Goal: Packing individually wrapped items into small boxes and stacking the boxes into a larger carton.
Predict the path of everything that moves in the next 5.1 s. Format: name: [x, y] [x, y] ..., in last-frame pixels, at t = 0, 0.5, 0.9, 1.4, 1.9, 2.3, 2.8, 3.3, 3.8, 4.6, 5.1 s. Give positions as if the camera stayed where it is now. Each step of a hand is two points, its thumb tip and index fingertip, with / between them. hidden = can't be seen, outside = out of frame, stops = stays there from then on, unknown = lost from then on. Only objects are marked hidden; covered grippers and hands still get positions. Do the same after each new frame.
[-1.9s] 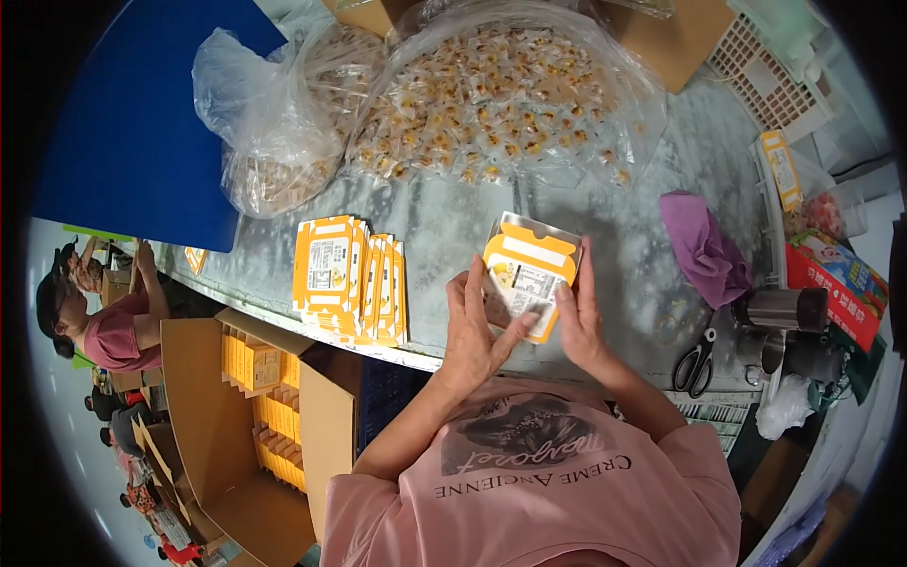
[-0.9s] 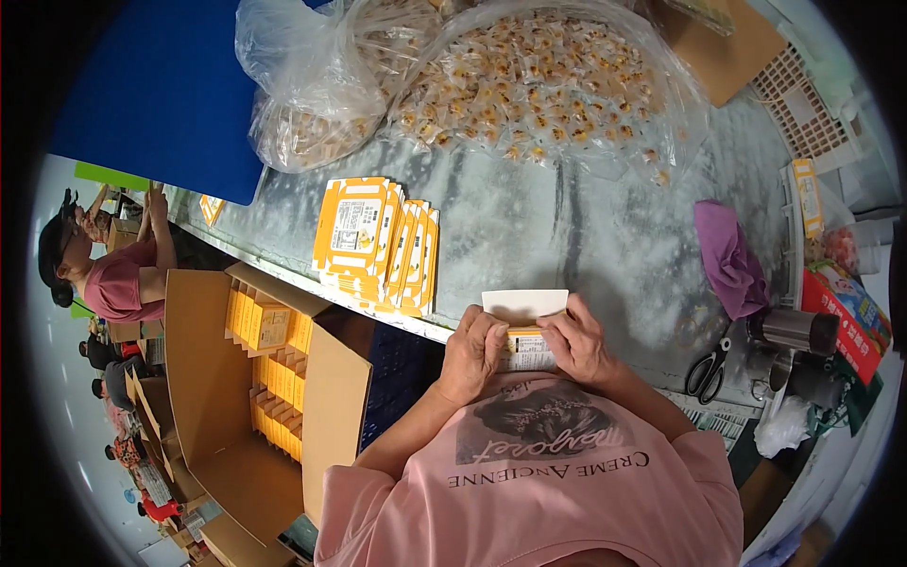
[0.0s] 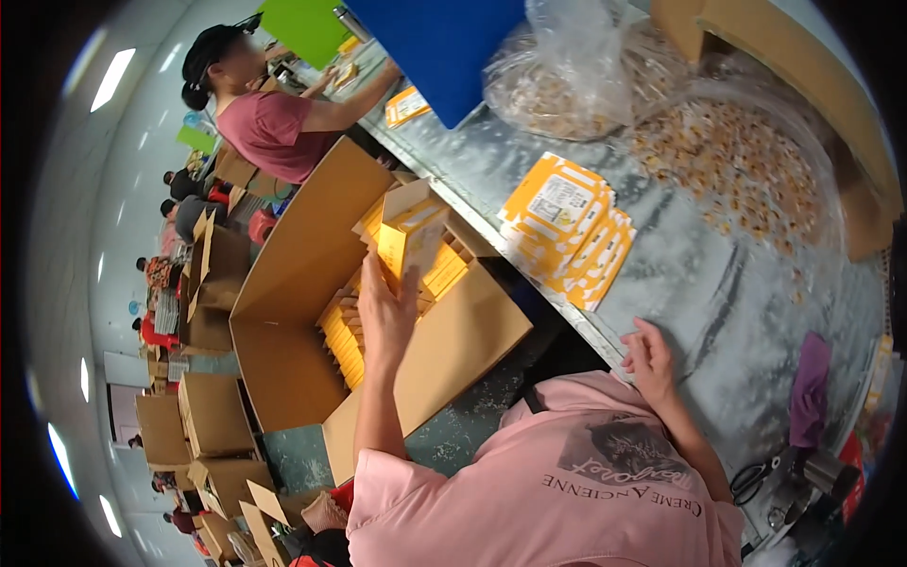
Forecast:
small yellow and white box: [554, 203] [554, 203] [554, 203] [559, 194] [628, 372] [632, 388] [637, 321] [650, 359] [652, 359] [652, 321] [649, 342]
handful of wrapped candies: hidden hidden hidden hidden hidden hidden hidden hidden hidden [738, 254] [720, 320]
left hand: [412, 269]/[390, 252] [409, 259]/[386, 238] [450, 220]/[432, 197] [531, 167]/[525, 173] [621, 312]/[606, 327] [644, 344]/[630, 334] [612, 305]/[602, 305] [640, 328]/[634, 309] [632, 309]/[627, 313] [615, 350]/[635, 285] [624, 368]/[666, 311]
right hand: [633, 341]/[633, 320] [625, 321]/[627, 299] [557, 268]/[564, 228] [558, 262]/[566, 224] [674, 348]/[657, 355] [659, 381]/[653, 368] [703, 337]/[703, 302] [687, 347]/[680, 336] [673, 349]/[677, 334] [716, 256]/[728, 229] [774, 352]/[792, 335]

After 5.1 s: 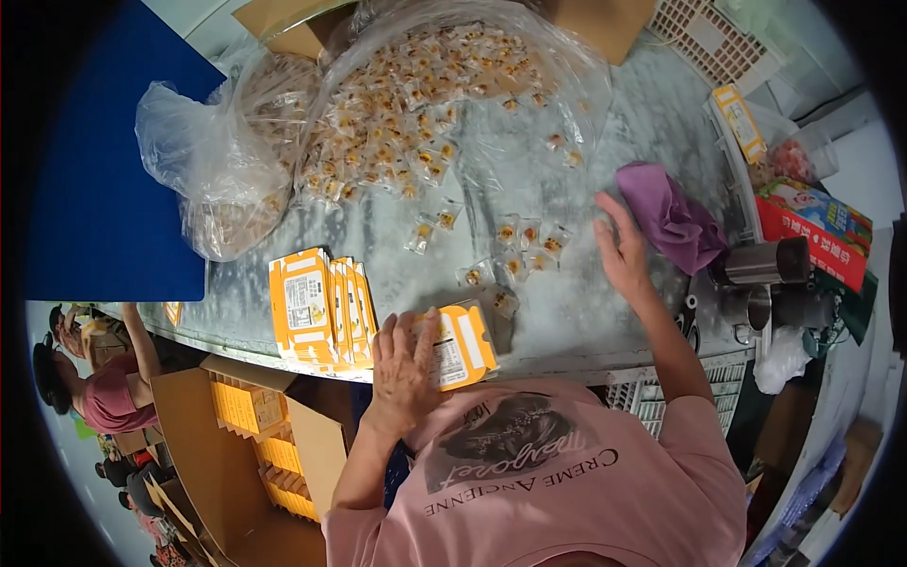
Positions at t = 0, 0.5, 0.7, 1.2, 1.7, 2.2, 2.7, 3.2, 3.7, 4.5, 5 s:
small yellow and white box: [446, 347] [431, 365] [432, 363] [429, 366] [430, 363] [446, 302] [451, 304] [451, 314] [449, 313] [485, 332] [478, 361]
handful of wrapped candies: [510, 255] [497, 267] [496, 267] [527, 254] [530, 261] [530, 273] [510, 281] [493, 295] hidden hidden hidden
left hand: [454, 376]/[436, 311] [451, 394]/[412, 337] [452, 391]/[411, 335] [453, 393]/[412, 338] [453, 392]/[412, 336] [460, 338]/[438, 266] [459, 341]/[448, 266] [460, 351]/[444, 278] [464, 347]/[432, 278] [471, 344]/[423, 301] [453, 359]/[452, 346]
right hand: [593, 230]/[602, 196] [547, 280]/[540, 244] [533, 277]/[531, 237] [522, 261]/[519, 235] [476, 322]/[454, 269] [538, 307]/[527, 234] [529, 321]/[521, 255] [499, 303]/[487, 287] [492, 294]/[479, 286] [520, 302]/[526, 245] [507, 338]/[496, 332]

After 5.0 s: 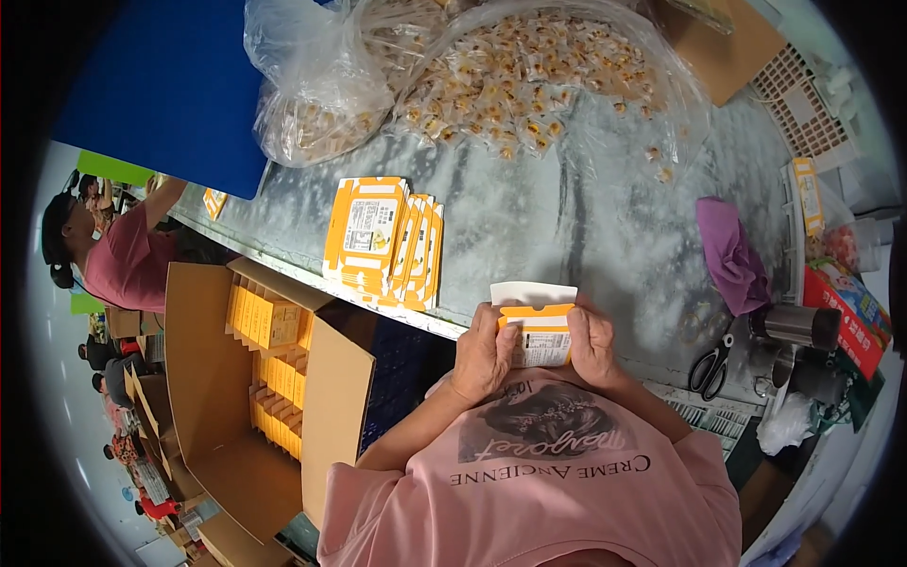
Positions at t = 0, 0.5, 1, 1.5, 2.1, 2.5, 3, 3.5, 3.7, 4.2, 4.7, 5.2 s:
small yellow and white box: [536, 330] [536, 334] [534, 333] [534, 320] [283, 337] [288, 329] stops
small yellow and white box: [367, 225] [367, 225] [367, 225] [367, 225] [367, 225] [367, 225] [367, 225] [376, 214] [432, 268] [500, 357] [522, 364] [521, 319]
left hand: [510, 322]/[511, 310] [514, 326]/[511, 324] [524, 339]/[509, 305] [519, 324]/[490, 281] [307, 366]/[273, 334] [288, 337]/[274, 324] [335, 245]/[328, 238] [334, 210]/[328, 212] [377, 241]/[373, 241] [461, 296]/[460, 301] [511, 363]/[482, 321] [492, 314]/[476, 281]
right hand: [568, 317]/[557, 309] [550, 339]/[551, 319] [549, 339]/[553, 317] [555, 318]/[578, 269] [461, 295]/[449, 259] [479, 279]/[474, 260] [402, 293]/[389, 248] [401, 277]/[394, 238] [451, 219]/[460, 195] [524, 321]/[509, 316] [522, 318]/[518, 314] [553, 299]/[557, 257]

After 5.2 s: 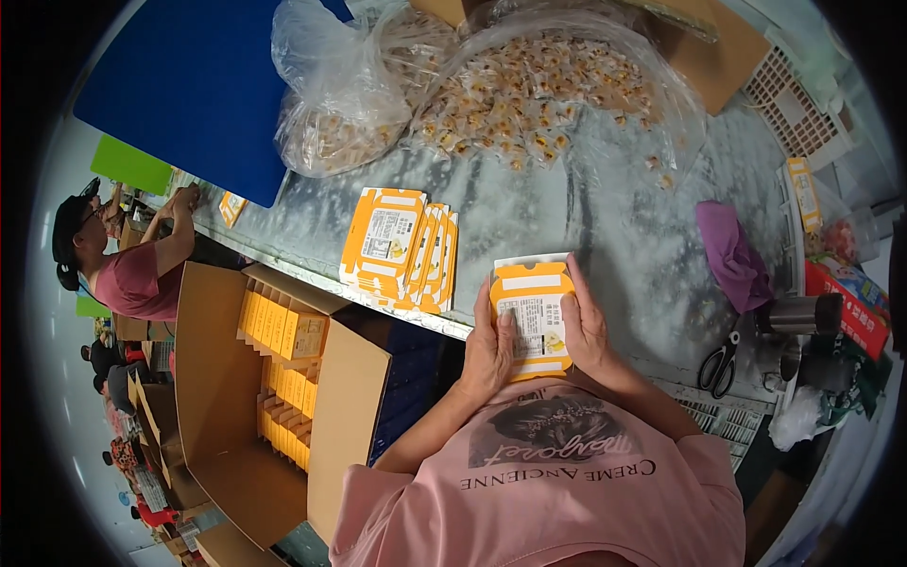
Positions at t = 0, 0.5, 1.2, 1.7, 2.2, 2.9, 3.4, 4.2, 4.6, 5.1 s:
small yellow and white box: [534, 319] [539, 335] [523, 316] [490, 296] [495, 307] [500, 312] [488, 318] [485, 324] [500, 317] [516, 279]
handful of wrapped candies: hidden hidden hidden [636, 117] [542, 175] [596, 276] [601, 284] [630, 305] [620, 289] [610, 296]
left hand: [508, 313]/[492, 283] [499, 313]/[505, 323] [499, 309]/[498, 301] [462, 320]/[440, 284] [512, 362]/[519, 276] [493, 353]/[494, 276] [485, 358]/[472, 286] [482, 366]/[461, 290] [498, 357]/[490, 286] [512, 319]/[512, 244]
right hand: [565, 299]/[568, 260] [573, 311]/[564, 297] [564, 278]/[564, 256] [614, 126]/[634, 98] [530, 183]/[535, 158] [645, 280]/[656, 246] [617, 299]/[627, 265] [594, 321]/[604, 296] [554, 274]/[548, 246] [613, 341]/[631, 269]

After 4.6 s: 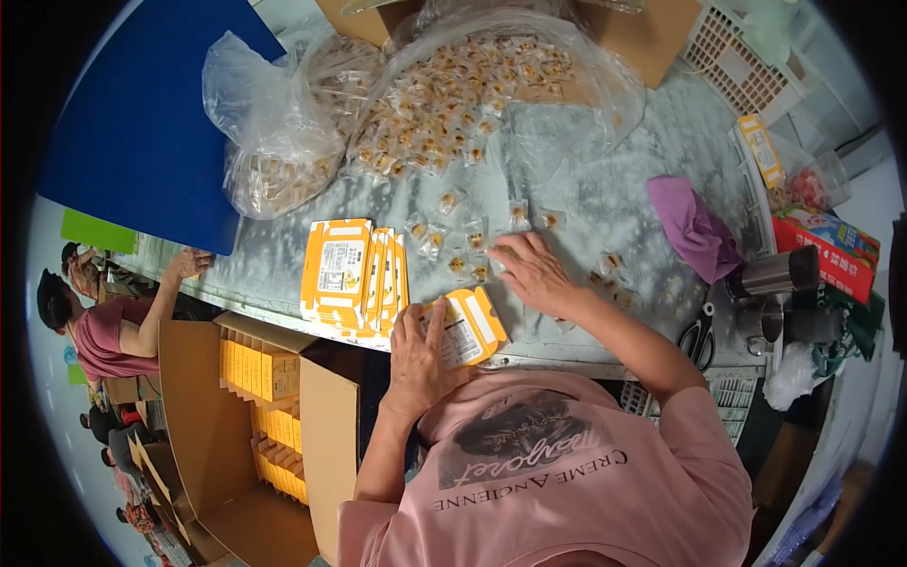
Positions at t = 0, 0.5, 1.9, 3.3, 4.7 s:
small yellow and white box: [456, 330] [468, 289] [484, 294] [503, 335] [273, 386]
left hand: [463, 369]/[440, 301] [469, 329]/[455, 256] [490, 334]/[473, 265] [462, 313]/[475, 325] [289, 399]/[273, 392]
right hand: [504, 277]/[493, 251] [577, 333]/[582, 259] [528, 287]/[521, 260] [533, 306]/[527, 288] [472, 315]/[464, 304]

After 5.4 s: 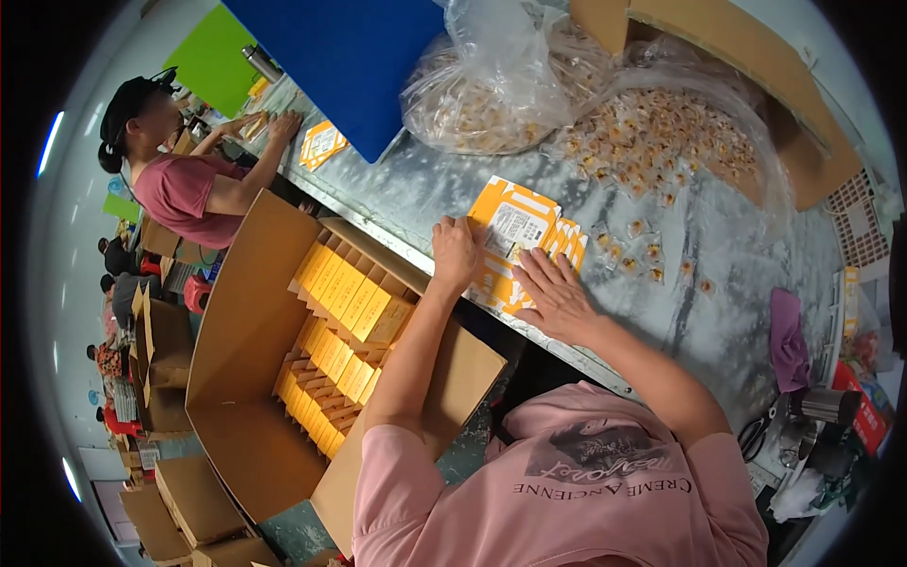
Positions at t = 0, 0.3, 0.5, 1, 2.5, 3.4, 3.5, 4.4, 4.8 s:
small yellow and white box: [513, 231] [517, 226] [551, 252] [624, 395] [631, 353] [639, 373] [636, 368] [578, 350] [576, 348]
few wrapped candies: [696, 276] [696, 276] [696, 276] [696, 276] [696, 276] [696, 276] [696, 276] [706, 294] [708, 282]
left hand: [479, 233]/[468, 224] [484, 197]/[474, 205] [509, 210]/[501, 217] [616, 340]/[602, 351] [609, 350]/[592, 315] [621, 344]/[609, 350] [618, 343]/[608, 346] [538, 332]/[542, 329] [540, 337]/[541, 332]
right hand: [519, 312]/[520, 267] [518, 311]/[522, 272] [587, 253]/[607, 225] [654, 370]/[637, 364] [659, 340]/[674, 302] [650, 357]/[658, 351] [652, 352]/[658, 341] [693, 304]/[699, 280] [701, 288]/[705, 265]

